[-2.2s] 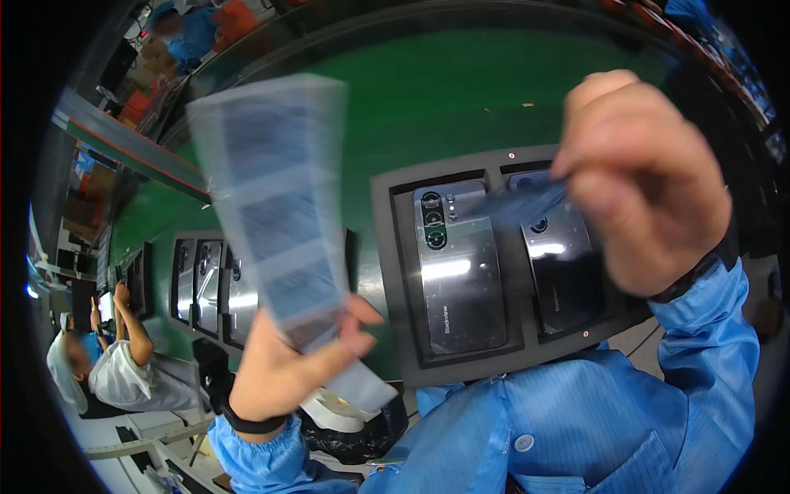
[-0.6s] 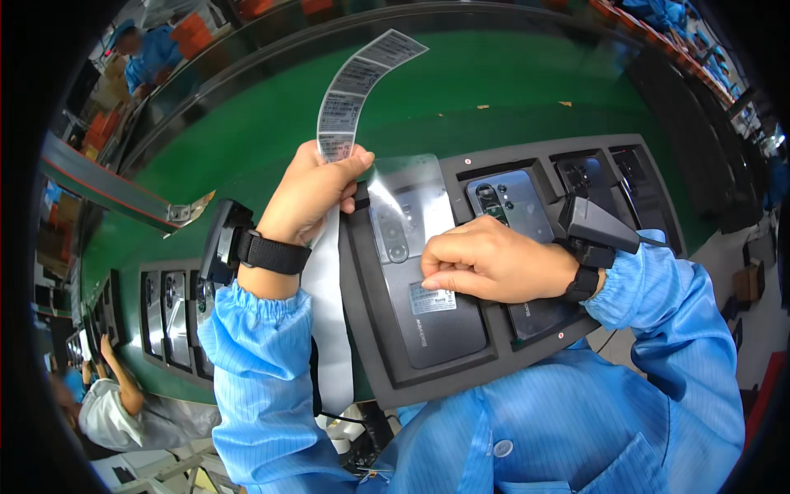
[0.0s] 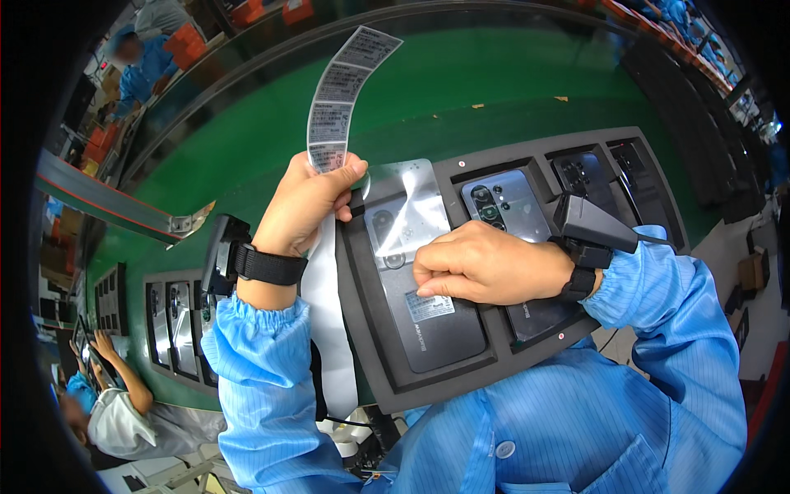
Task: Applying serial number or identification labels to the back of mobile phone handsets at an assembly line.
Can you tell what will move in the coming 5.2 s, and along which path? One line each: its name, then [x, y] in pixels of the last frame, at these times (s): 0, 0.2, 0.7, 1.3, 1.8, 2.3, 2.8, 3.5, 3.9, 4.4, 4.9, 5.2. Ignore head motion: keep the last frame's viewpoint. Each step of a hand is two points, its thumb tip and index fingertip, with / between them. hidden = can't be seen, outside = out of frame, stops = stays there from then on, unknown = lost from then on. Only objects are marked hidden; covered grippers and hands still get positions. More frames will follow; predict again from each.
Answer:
white label backing strip: [325, 216] [324, 218] [325, 217] [317, 220] [270, 331] [369, 359] [394, 361] [524, 362] [531, 372] [432, 354] [413, 239] [415, 239]
printed identification label: [327, 157] [325, 159] [328, 155] [321, 162] [272, 390] [431, 453] [500, 463] [672, 153] [643, 168] [607, 141] [559, 252] [552, 255]
printed identification label: [330, 122] [329, 123] [329, 122] [317, 125] [246, 289] [349, 335] [368, 328] hidden hidden hidden hidden hidden
printed identification label: [342, 83] [340, 85] [340, 84] [324, 88] [217, 235] [318, 306] [338, 296] hidden hidden hidden [411, 129] [410, 131]
printed identification label: [369, 48] [368, 50] [365, 48] [345, 52] [185, 183] [294, 272] [311, 264] hidden hidden hidden [421, 90] [419, 92]
clear protective film: [405, 212] [403, 214] [404, 212] [394, 207] [427, 257] [427, 257] [427, 257] [427, 257] [427, 257] [427, 257] hidden hidden
clear protective film: [511, 225] [511, 225] [511, 225] [511, 225] [511, 225] [511, 225] [511, 225] [502, 253] [497, 253] [492, 229] [481, 206] [482, 207]
left hand: [369, 161]/[361, 169] [367, 163]/[360, 169] [367, 161]/[361, 169] [357, 161]/[352, 169] [306, 379]/[323, 317] [376, 354]/[411, 311] [354, 314]/[414, 276] [490, 351]/[503, 324] [501, 350]/[502, 341] [466, 253]/[479, 234] [444, 153]/[440, 160] [439, 155]/[438, 162]
right hand: [422, 294]/[437, 283] [422, 295]/[436, 284] [422, 294]/[437, 282] [410, 285]/[408, 242] [417, 275]/[404, 237] [418, 375]/[405, 358] [454, 371]/[440, 368] [675, 161]/[675, 130] [564, 175]/[553, 171] [571, 157]/[559, 161] [516, 259]/[519, 253] [508, 262]/[518, 255]

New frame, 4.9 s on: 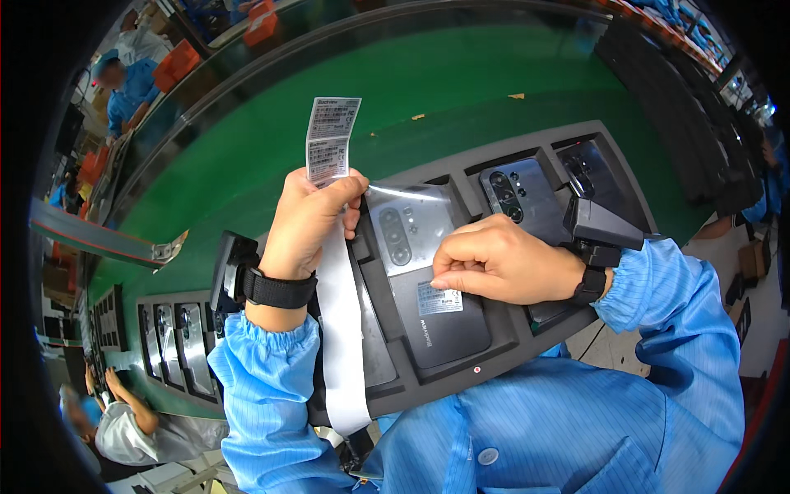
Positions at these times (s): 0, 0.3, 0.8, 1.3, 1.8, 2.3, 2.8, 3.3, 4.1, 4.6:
white label backing strip: [336, 269] [338, 269] [342, 269] [343, 266] [342, 272] [349, 295] [328, 330] [359, 346] [365, 340] [376, 365]
printed identification label: [327, 159] [326, 162] [331, 161] [331, 158] [332, 157] [347, 178] [303, 227] hidden hidden hidden
printed identification label: [333, 117] [331, 120] [336, 119] [336, 115] [339, 115] [350, 139] [289, 170] [286, 239] [306, 256] [301, 264]
clear protective film: [412, 227] [412, 229] [414, 228] [415, 226] [415, 226] [422, 238] [425, 320] stops
left hand: [361, 180]/[361, 185] [357, 182]/[359, 189] [362, 183]/[364, 189] [364, 179]/[366, 185] [366, 178]/[368, 187] [375, 198]/[375, 199] [330, 272]/[358, 227] [312, 292]/[365, 258] [314, 273]/[371, 241] [335, 299]/[389, 267]
right hand: [441, 285]/[449, 277] [434, 288]/[448, 279] [437, 289]/[448, 278] [438, 287]/[449, 275] [452, 313]/[448, 274] [426, 291]/[385, 215] [358, 279]/[325, 218] [370, 333]/[329, 297] [391, 334]/[359, 324] [414, 343]/[389, 333]

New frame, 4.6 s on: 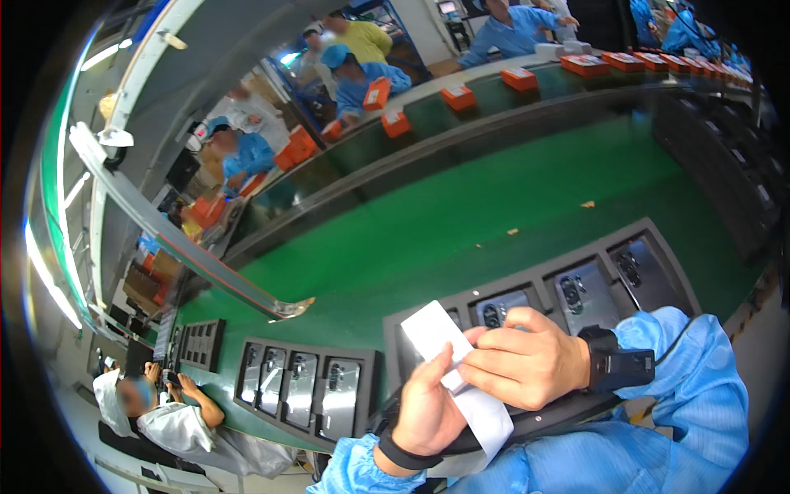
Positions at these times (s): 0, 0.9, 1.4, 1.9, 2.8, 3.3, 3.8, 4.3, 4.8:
white label backing strip: [463, 387] [603, 376] [517, 371] [507, 362] [522, 301] [529, 295] [536, 289] [538, 288] [532, 293]
printed identification label: hidden [606, 251] [579, 265] [616, 230] [585, 335] [589, 329] [594, 324] [595, 321] [588, 323]
printed identification label: hidden hidden hidden hidden [526, 229] [530, 224] stops
printed identification label: [427, 324] hidden hidden hidden [527, 203] [532, 198] stops
clear protective film: [588, 303] [590, 311] [581, 319] [573, 292] [565, 273] [568, 269] [572, 265] [573, 264] [567, 268]
left hand: [446, 344]/[479, 331] [574, 375]/[579, 361] [576, 385]/[576, 377] [554, 268]/[555, 259] [547, 235]/[545, 240] [550, 230]/[548, 235] stops
right hand: [488, 374]/[475, 363] [628, 240]/[623, 235] [598, 252]/[592, 254] [625, 223]/[618, 229] [591, 317]/[595, 313] [596, 312]/[600, 306] [601, 306]/[603, 300] [603, 304]/[607, 298] [600, 320]/[589, 287]

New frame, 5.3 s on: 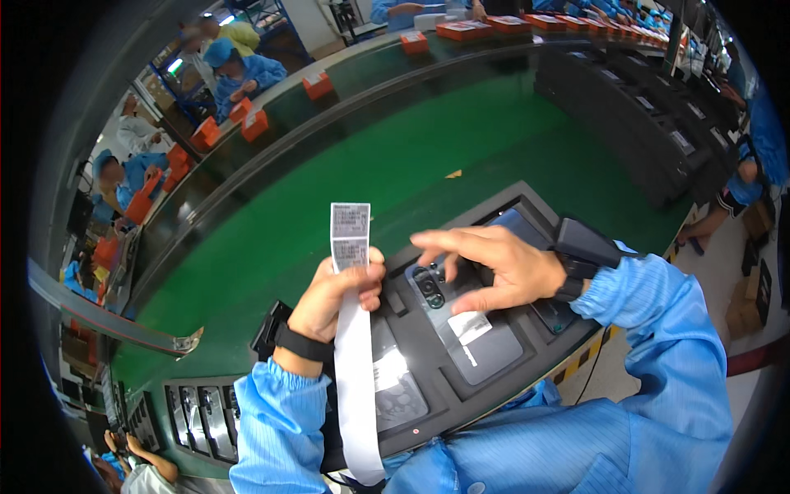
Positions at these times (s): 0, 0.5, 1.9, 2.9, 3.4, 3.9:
white label backing strip: [353, 346] [406, 399] [388, 301] [462, 287] [454, 277] [461, 273]
printed identification label: [351, 253] [395, 336] [572, 209] [566, 215] [554, 253] [553, 244]
printed identification label: [351, 220] [374, 315] [381, 119] [446, 165] [459, 175] [463, 174]
clear protective film: [522, 241] [522, 241] [522, 241] [518, 260] [500, 227] [500, 224]
left hand: [372, 263]/[377, 263] [417, 351]/[434, 324] [409, 179]/[409, 149] [520, 288]/[531, 269] [483, 186]/[481, 196] [486, 186]/[484, 194]
right hand: [454, 316]/[421, 241] [404, 339]/[385, 307] [591, 216]/[591, 178] [577, 205]/[569, 201] [552, 246]/[553, 243] [549, 239]/[552, 233]

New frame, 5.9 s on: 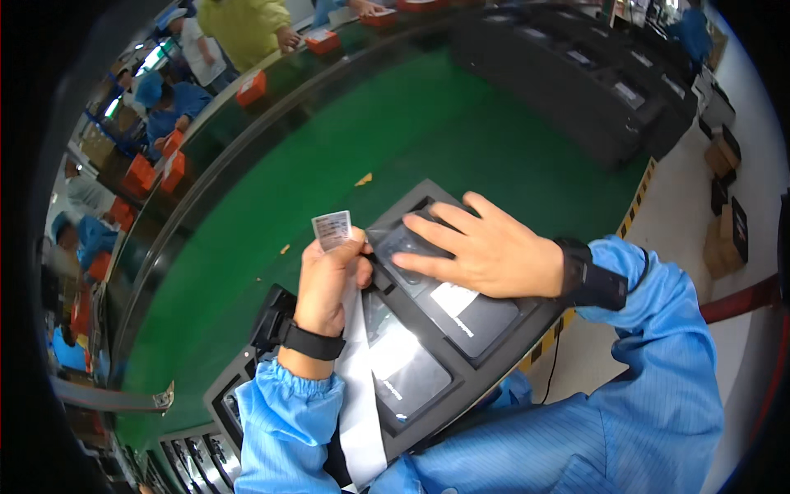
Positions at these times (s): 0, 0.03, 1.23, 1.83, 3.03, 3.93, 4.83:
white label backing strip: [354, 364] [361, 367] outside outside hidden hidden hidden
printed identification label: [332, 228] [338, 229] outside outside [238, 468] [233, 435] [208, 431]
dark gray smartphone: hidden hidden hidden hidden hidden outside [233, 487]
clear protective film: hidden hidden hidden hidden hidden outside [233, 487]
left hand: [359, 230]/[362, 237] [365, 228]/[368, 236] outside outside unknown
right hand: [433, 282]/[393, 255] [446, 276]/[406, 251] outside outside/[280, 489] [238, 457]/[225, 454] [233, 426]/[221, 421] [242, 438]/[236, 433]

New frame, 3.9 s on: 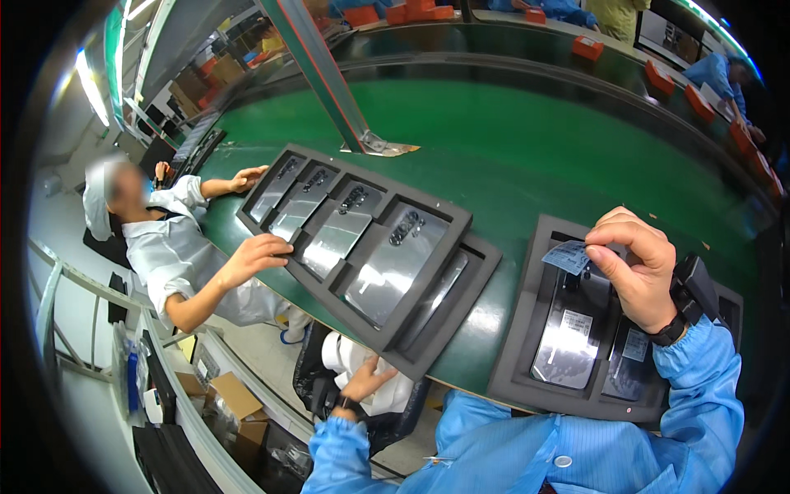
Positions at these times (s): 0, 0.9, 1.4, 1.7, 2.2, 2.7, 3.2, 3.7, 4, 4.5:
printed identification label: [568, 257] [631, 246] [672, 237] [649, 303] [606, 325] [608, 326] [607, 315] [552, 349] [549, 316] [560, 315]
dark gray smartphone: [395, 264] [391, 269] [535, 318] [559, 384] [569, 371] [557, 358] [567, 356] [549, 356] [543, 355] [526, 342]
clear protective film: [395, 264] [391, 269] [535, 318] [559, 384] [569, 371] [557, 358] [567, 356] [549, 356] [541, 335] [537, 295]
left hand: [392, 371]/[384, 355] [393, 285]/[360, 257] [452, 300]/[465, 285] [492, 362]/[513, 352] [507, 381]/[495, 327] [496, 366]/[478, 302] [493, 429]/[500, 381] [479, 428]/[484, 422] [502, 366]/[516, 361] [524, 287]/[530, 281]
right hand: [585, 255]/[588, 241] [568, 267]/[565, 258] [693, 251]/[692, 244] [670, 305]/[669, 300] [625, 321]/[620, 314] [627, 318]/[622, 311] [625, 310]/[620, 305] [570, 340]/[564, 334] [566, 311]/[555, 307] [577, 306]/[565, 304]

